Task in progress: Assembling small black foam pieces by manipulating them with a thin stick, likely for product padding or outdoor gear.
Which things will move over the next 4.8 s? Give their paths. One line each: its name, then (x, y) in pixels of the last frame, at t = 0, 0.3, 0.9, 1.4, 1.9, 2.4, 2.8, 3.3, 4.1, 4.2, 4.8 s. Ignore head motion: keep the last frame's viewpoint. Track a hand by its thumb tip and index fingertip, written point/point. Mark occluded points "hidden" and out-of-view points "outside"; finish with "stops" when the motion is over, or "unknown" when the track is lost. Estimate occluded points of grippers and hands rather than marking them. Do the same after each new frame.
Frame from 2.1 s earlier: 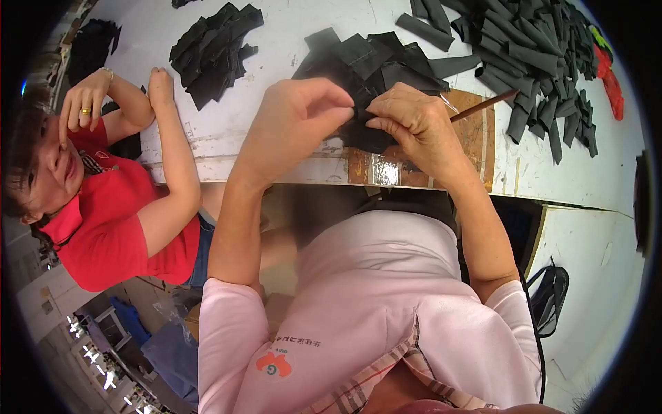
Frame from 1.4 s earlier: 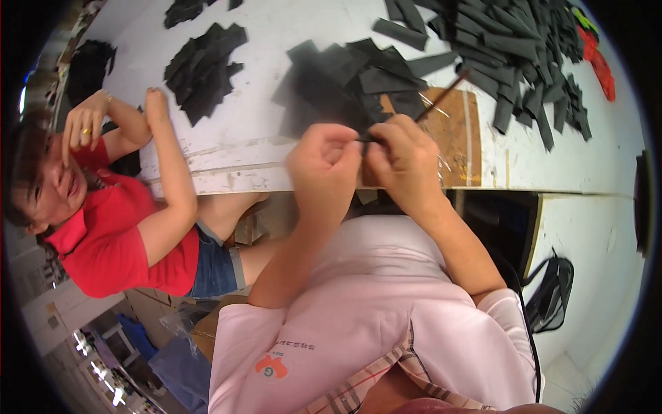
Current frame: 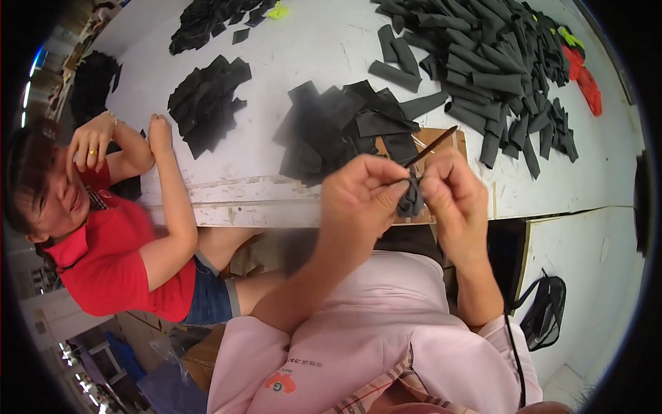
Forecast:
black fabric sleeve: (410, 197) (437, 142) (433, 141) (434, 143) (423, 135) (434, 144) (440, 148) (442, 147) (526, 58) (505, 38) hidden
left hand: (402, 187)/(401, 177) (407, 118)/(433, 107) (406, 137)/(417, 119) (408, 144)/(410, 133) (409, 136)/(412, 122) (443, 159)/(445, 147) (444, 162)/(446, 153) (435, 131)/(444, 123) (311, 83)/(301, 79) (289, 85)/(268, 82) (288, 131)/(286, 125)
right hand: (422, 182)/(429, 186) (453, 122)/(451, 142) (436, 132)/(429, 150) (430, 135)/(424, 151) (417, 164)/(434, 152) (419, 163)/(423, 167) (413, 165)/(414, 166) (415, 162)/(426, 165) (492, 77)/(465, 96) (500, 57)/(463, 72) (357, 162)/(348, 175)

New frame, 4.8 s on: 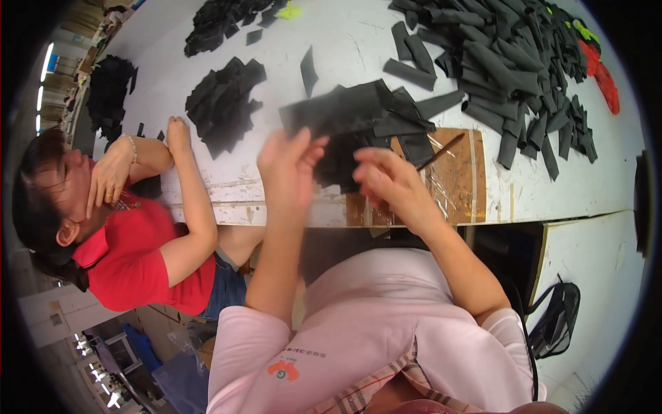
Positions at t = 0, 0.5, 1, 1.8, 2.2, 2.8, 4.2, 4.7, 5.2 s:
black fabric sleeve: (333, 112) (369, 157) (380, 178) (388, 200) (396, 199) (433, 186) (438, 134) (441, 138) (435, 150)
left hand: (300, 132)/(298, 126) (351, 174)/(348, 167) (360, 182)/(365, 181) (380, 212)/(378, 190) (380, 197)/(375, 170) (424, 194)/(416, 187) (415, 123)/(439, 106) (427, 128)/(430, 116) (405, 143)/(431, 129)
right hand: (370, 164)/(362, 177) (372, 166)/(377, 167) (396, 193)/(397, 184) (397, 203)/(397, 198) (408, 190)/(409, 201) (446, 189)/(446, 205) (450, 126)/(447, 156) (450, 127)/(440, 146) (445, 138)/(443, 163)

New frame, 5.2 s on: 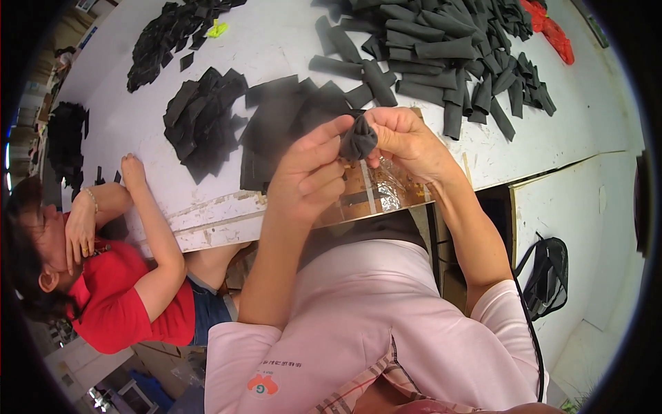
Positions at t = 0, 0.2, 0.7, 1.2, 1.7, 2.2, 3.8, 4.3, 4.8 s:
black fabric sleeve: (358, 139) (336, 113) (363, 143) (352, 130) (366, 136) (372, 127) hidden hidden hidden
black fabric sleeve: (271, 90) (271, 90) (271, 90) (271, 90) (271, 90) (271, 90) (273, 83) (334, 194) (333, 185)
left hand: (326, 139)/(350, 120) (312, 118)/(328, 94) (353, 153)/(346, 128) (333, 133)/(329, 114) (374, 143)/(367, 126) (376, 138)/(371, 123) (266, 97)/(269, 97) (314, 212)/(314, 212) (304, 191)/(313, 194)
right hand: (363, 125)/(369, 151) (349, 104)/(356, 127) (359, 136)/(363, 147) (355, 157)/(367, 127) (363, 158)/(373, 159) (360, 149)/(368, 161) (360, 193)/(360, 200) (323, 207)/(334, 202) (354, 199)/(343, 187)

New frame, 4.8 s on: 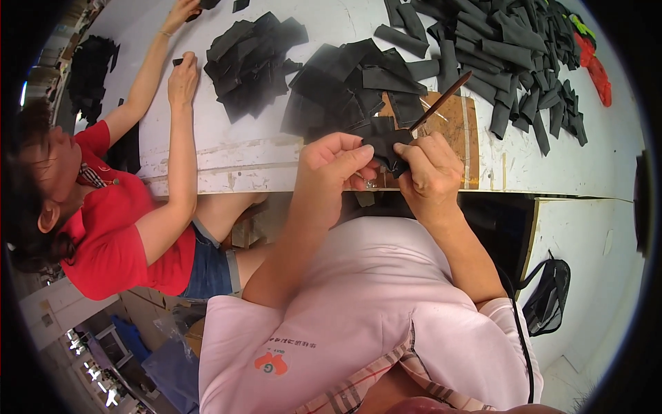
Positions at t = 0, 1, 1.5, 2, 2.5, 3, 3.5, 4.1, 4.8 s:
black fabric sleeve: (387, 148) (386, 162) (378, 153) (383, 150) (385, 166) (406, 154) (470, 147) (433, 107) (436, 100)
left hand: (364, 144)/(370, 150) (383, 158)/(380, 155) (368, 152)/(370, 148) (376, 154)/(375, 138) (374, 166)/(372, 140) (392, 152)/(393, 131) (472, 108)/(493, 74) (410, 98)/(421, 78) (430, 103)/(440, 74)
right hand: (406, 167)/(403, 151) (386, 166)/(393, 148) (385, 159)/(386, 148) (396, 157)/(394, 156) (396, 151)/(396, 160) (416, 151)/(419, 153) (502, 91)/(492, 113) (437, 95)/(434, 109) (434, 91)/(432, 106)

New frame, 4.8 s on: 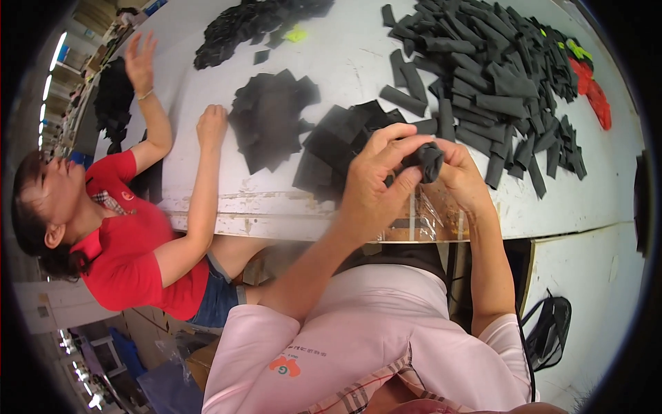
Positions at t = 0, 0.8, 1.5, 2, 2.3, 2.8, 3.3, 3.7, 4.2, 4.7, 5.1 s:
black fabric sleeve: (425, 162) (435, 155) (437, 173) (425, 167) (411, 169) (411, 175) (509, 73) hidden hidden hidden hidden
black fabric sleeve: hidden hidden hidden hidden hidden hidden hidden (324, 108) (358, 175) (352, 177) (336, 204)
left hand: (417, 168)/(425, 142) (447, 174)/(445, 157) (443, 178)/(445, 153) (415, 153)/(424, 145) (388, 155)/(397, 151) (422, 162)/(419, 154) (322, 120)/(310, 114) (309, 90)/(305, 91) (310, 186)/(311, 171) (325, 213)/(326, 200) (326, 218)/(326, 206)
right hand: (423, 154)/(422, 167) (419, 187)/(435, 180) (419, 185)/(421, 176) (419, 183)/(424, 172) (412, 186)/(426, 185) (417, 190)/(428, 185) (504, 82)/(470, 89) (393, 220)/(393, 218) (351, 178)/(346, 189) (347, 180)/(346, 195) (347, 209)/(357, 230)

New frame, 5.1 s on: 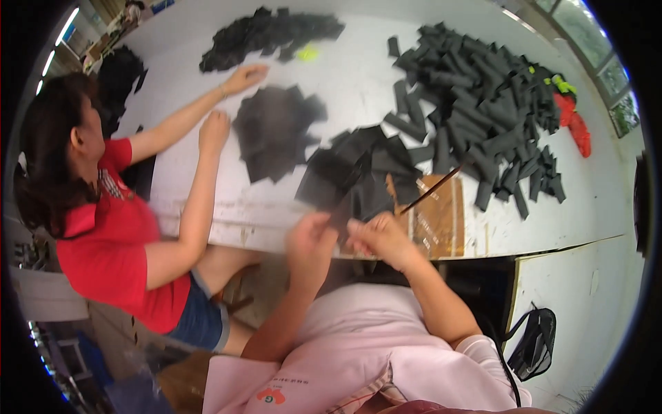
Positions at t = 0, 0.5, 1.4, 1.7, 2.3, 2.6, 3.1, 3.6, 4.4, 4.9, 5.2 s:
black fabric sleeve: (342, 217) (357, 228) (380, 222) (393, 253) (406, 235) (405, 242) (475, 218) (430, 184) (462, 157) (451, 176) (447, 176)
left hand: (333, 231)/(333, 220) (350, 227)/(349, 224) (369, 230)/(366, 208) (381, 276)/(406, 241) (393, 238)/(398, 228) (396, 241)/(397, 234) (467, 204)/(490, 179) (422, 168)/(430, 160) (445, 140)/(451, 134) (432, 169)/(432, 162) (427, 170)/(425, 165)
right hand: (353, 224)/(361, 245) (365, 227)/(366, 221) (382, 220)/(385, 223) (403, 230)/(387, 220) (412, 228)/(412, 232) (416, 235)/(421, 240) (495, 192)/(491, 210) (439, 179)/(440, 191) (474, 152)/(470, 161) (451, 179)/(444, 175) (447, 182)/(440, 173)

